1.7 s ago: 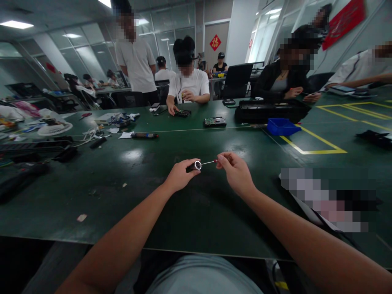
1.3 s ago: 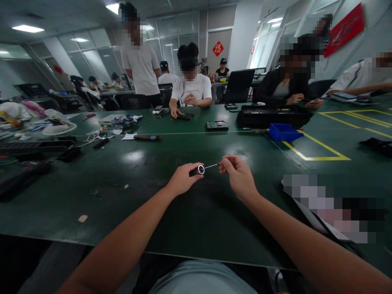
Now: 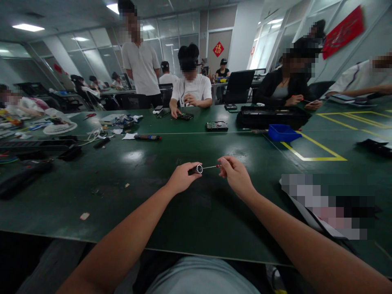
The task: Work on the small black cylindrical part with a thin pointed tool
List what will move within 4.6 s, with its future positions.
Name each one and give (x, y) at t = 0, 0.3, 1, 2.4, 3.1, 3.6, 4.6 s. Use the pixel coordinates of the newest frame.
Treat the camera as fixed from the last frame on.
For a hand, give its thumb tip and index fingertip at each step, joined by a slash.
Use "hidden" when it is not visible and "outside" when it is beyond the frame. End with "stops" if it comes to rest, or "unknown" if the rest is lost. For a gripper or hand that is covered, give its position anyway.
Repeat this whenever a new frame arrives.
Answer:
small black cylinder with silver rim: (196, 170) (197, 170) (197, 169) (196, 170) (195, 170) (197, 171) (190, 161)
left hand: (200, 175)/(202, 165) (201, 175)/(203, 165) (201, 175)/(203, 163) (201, 176)/(203, 165) (200, 175)/(202, 165) (201, 176)/(205, 167) (196, 165)/(195, 157)

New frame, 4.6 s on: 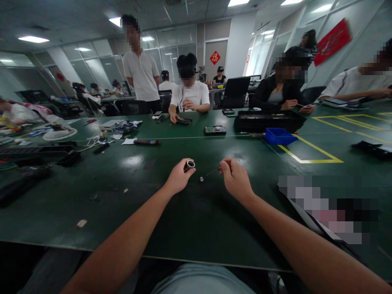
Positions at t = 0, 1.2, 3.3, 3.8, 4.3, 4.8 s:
small black cylinder with silver rim: (189, 165) (181, 168) hidden hidden (28, 187) (106, 156)
small round silver cap: (202, 179) (189, 169) hidden hidden hidden hidden
left hand: (195, 169)/(194, 161) (192, 172)/(189, 170) unknown

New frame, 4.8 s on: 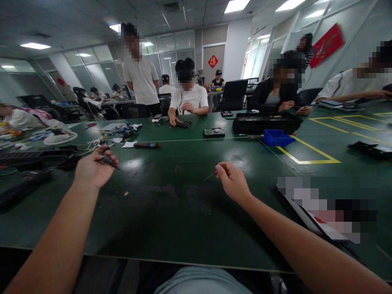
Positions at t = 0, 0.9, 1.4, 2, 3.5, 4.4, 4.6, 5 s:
small black cylinder with silver rim: (107, 159) (195, 177) (193, 174) (194, 176) stops
left hand: (105, 156)/(106, 148) (196, 182)/(201, 174) (197, 179)/(199, 169) (199, 181)/(201, 170) stops
right hand: (217, 166)/(215, 170) (216, 167)/(214, 169) (218, 166)/(216, 166) (218, 165)/(217, 167) (217, 170)/(213, 166) (222, 161)/(219, 168) stops

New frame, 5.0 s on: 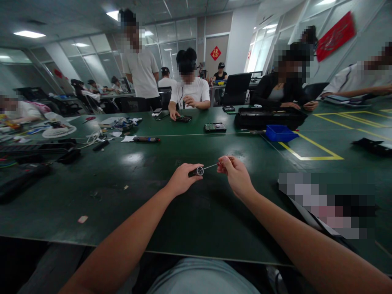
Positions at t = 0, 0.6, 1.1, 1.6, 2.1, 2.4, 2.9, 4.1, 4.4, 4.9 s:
right hand: (222, 156)/(218, 160) (215, 163)/(217, 167) (218, 162)/(213, 164) (218, 162)/(215, 161) (223, 156)/(221, 162) (224, 156)/(222, 161) (223, 158)/(220, 161) (218, 162)/(215, 166) (218, 162)/(217, 162) (225, 155)/(223, 162)

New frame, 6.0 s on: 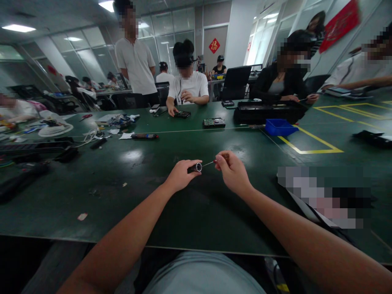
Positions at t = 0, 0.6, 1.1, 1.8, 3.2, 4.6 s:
small black cylinder with silver rim: (195, 167) (195, 167) (195, 168) (195, 169) (189, 160) (181, 164)
small silver insert: hidden hidden hidden hidden (207, 173) (189, 166)
left hand: (200, 173)/(203, 162) (200, 172)/(201, 162) (200, 173)/(202, 162) (200, 175)/(202, 164) (198, 160)/(196, 161) (190, 165)/(191, 165)

